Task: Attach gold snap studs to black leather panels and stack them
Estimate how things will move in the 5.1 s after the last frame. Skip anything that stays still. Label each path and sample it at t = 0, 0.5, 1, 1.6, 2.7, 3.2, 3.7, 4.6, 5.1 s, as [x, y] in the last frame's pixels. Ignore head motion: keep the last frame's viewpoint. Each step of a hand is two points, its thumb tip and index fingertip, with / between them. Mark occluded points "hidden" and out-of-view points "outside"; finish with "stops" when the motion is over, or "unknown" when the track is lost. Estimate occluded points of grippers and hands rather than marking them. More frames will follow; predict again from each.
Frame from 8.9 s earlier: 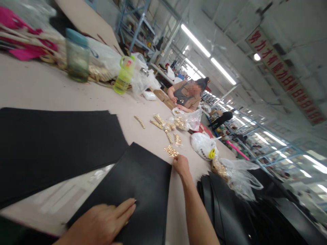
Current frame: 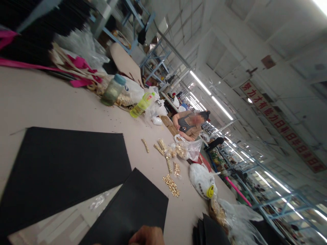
black leather panel: hidden hidden [128, 222] [131, 230] [132, 229] [166, 243] outside stops
handful of gold snap studs: hidden hidden hidden hidden hidden outside outside [106, 238] [80, 222]

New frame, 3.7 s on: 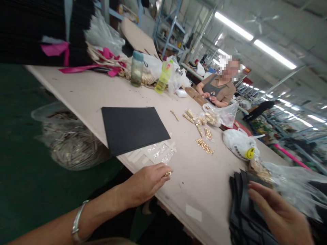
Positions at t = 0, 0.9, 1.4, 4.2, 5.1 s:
black leather panel: [134, 128] [134, 128] [134, 128] [172, 164] [170, 170]
handful of gold snap studs: [168, 174] [159, 163] [142, 152] hidden hidden
left hand: [168, 177]/[173, 176] [154, 169]/[161, 163] [142, 155]/[147, 153] [158, 185]/[175, 171] [161, 191]/[173, 175]
right hand: [252, 193]/[250, 186] [159, 163]/[157, 161] [151, 149]/[150, 149] [203, 160]/[200, 156] [199, 143]/[196, 143]

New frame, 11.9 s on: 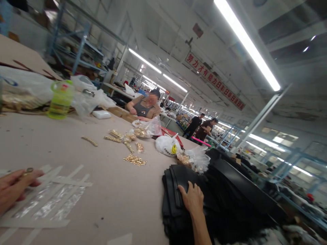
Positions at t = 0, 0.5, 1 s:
right hand: [182, 187]/[190, 182] [181, 191]/[189, 186] [179, 188]/[182, 183]

